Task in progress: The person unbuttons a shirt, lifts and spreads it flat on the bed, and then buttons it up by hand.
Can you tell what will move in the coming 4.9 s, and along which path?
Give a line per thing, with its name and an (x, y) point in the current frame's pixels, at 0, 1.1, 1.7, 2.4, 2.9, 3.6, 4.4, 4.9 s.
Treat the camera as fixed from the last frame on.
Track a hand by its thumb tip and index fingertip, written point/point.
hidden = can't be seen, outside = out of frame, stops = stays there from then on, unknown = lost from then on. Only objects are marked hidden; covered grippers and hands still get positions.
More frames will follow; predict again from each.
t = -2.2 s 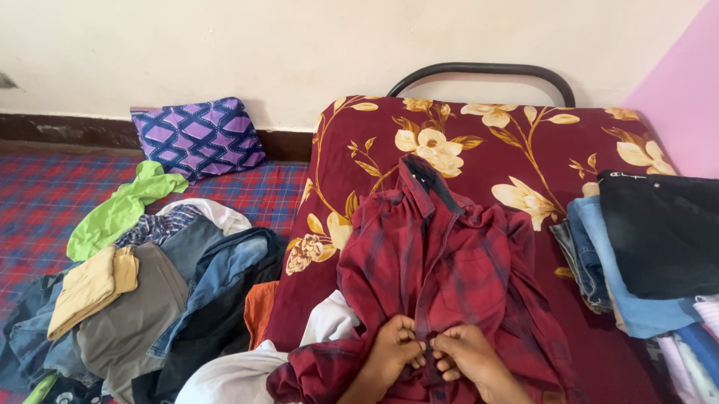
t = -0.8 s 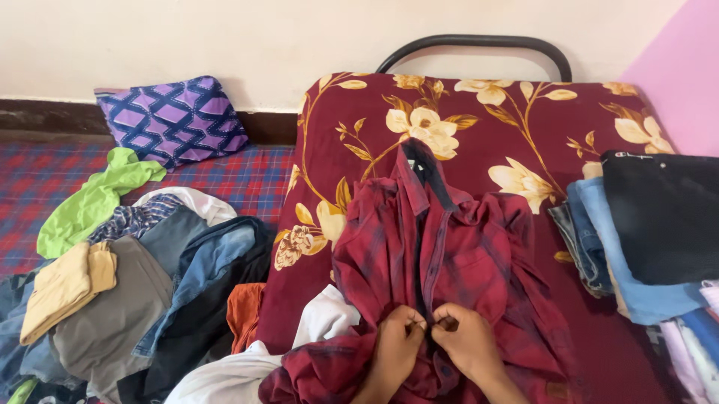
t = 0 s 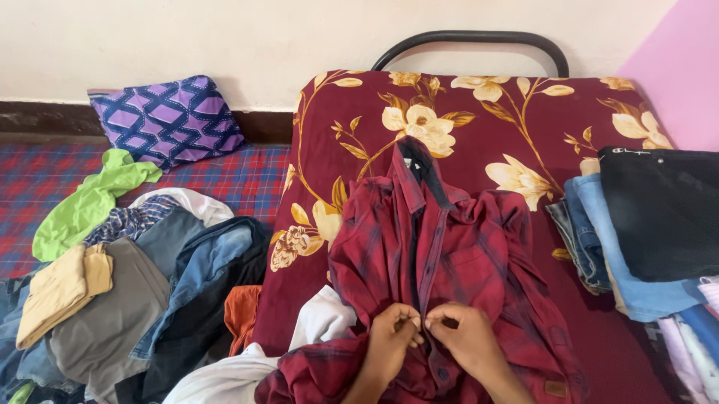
red plaid shirt: (430, 283) (432, 283) (433, 283) (428, 282) (439, 287) (449, 320) (432, 312) (432, 312)
left hand: (414, 321)/(418, 319) (420, 323)/(421, 313) (423, 325)/(423, 322) (418, 322)/(408, 310) (375, 306)/(378, 277) (405, 348)/(411, 332) (404, 325)/(398, 316) (405, 336)/(406, 323)

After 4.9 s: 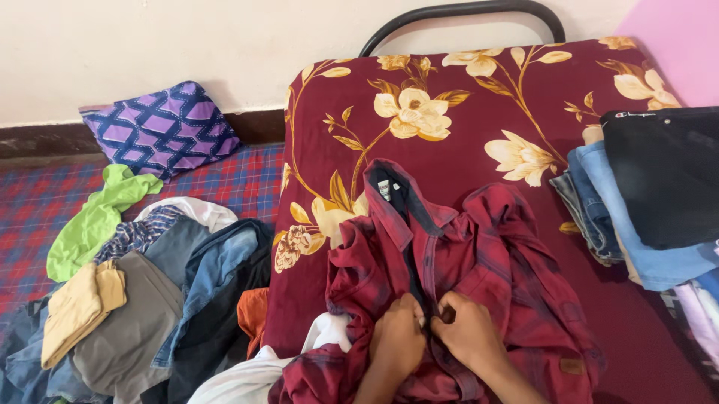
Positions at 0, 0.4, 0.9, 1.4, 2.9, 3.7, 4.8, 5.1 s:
left hand: (413, 327)/(413, 315) (420, 312)/(415, 311) (422, 310)/(417, 314) (418, 316)/(410, 300) (402, 330)/(397, 312) (409, 333)/(414, 327) (418, 314)/(422, 316) (418, 311)/(420, 313)
right hand: (434, 320)/(446, 315) (432, 319)/(432, 312) (428, 321)/(434, 316) (433, 317)/(434, 318) (429, 340)/(435, 319) (426, 329)/(431, 320) (432, 319)/(427, 317) (427, 319)/(429, 311)

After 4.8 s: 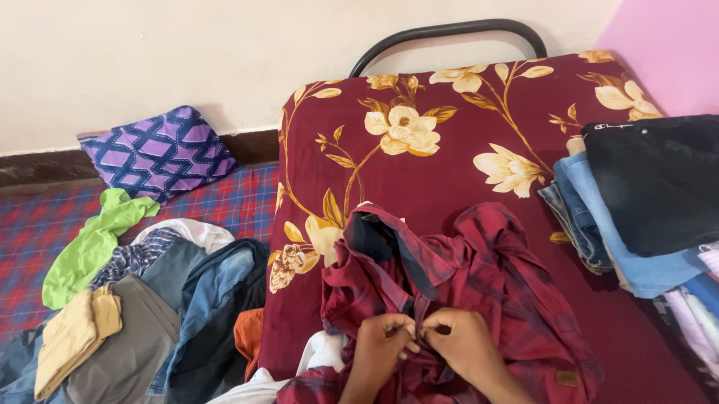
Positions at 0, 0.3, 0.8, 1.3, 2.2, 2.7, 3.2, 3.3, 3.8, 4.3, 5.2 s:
left hand: (413, 326)/(418, 328) (414, 323)/(416, 325) (413, 329)/(404, 320) (417, 330)/(406, 299) (410, 322)/(406, 315) (416, 319)/(415, 318) (415, 323)/(410, 323) (417, 323)/(411, 322) (416, 322)/(412, 321) (418, 324)/(411, 328) (411, 326)/(411, 335)
right hand: (427, 331)/(422, 329) (422, 331)/(423, 323) (425, 329)/(423, 332) (430, 335)/(432, 339) (447, 308)/(448, 301) (434, 316)/(431, 323) (433, 309)/(433, 326) (434, 304)/(433, 323) (429, 321)/(427, 322) (429, 326)/(426, 324) (423, 340)/(425, 328)

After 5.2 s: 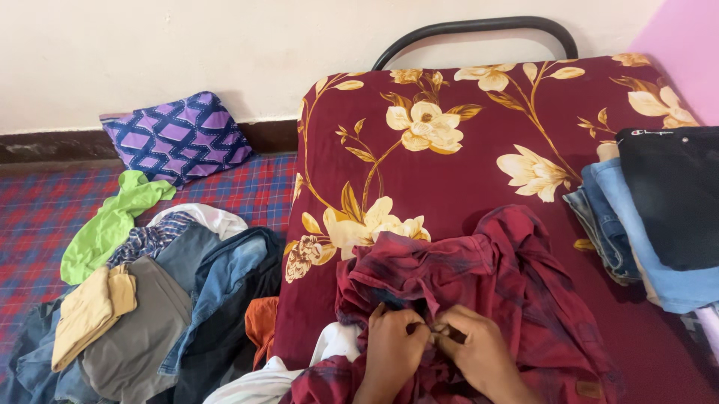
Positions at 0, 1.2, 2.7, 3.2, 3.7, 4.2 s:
red plaid shirt: (455, 320) (453, 318) (454, 319) (455, 319) (440, 331) (432, 277)
left hand: (424, 326)/(423, 334) (432, 331)/(429, 323) (438, 337)/(430, 325) (433, 331)/(430, 320) (357, 279)/(349, 263) (322, 295)/(313, 281)
right hand: (435, 340)/(436, 328) (442, 327)/(440, 319) (446, 328)/(445, 318) (442, 330)/(441, 318) (484, 321)/(488, 306) (517, 149)/(523, 103)

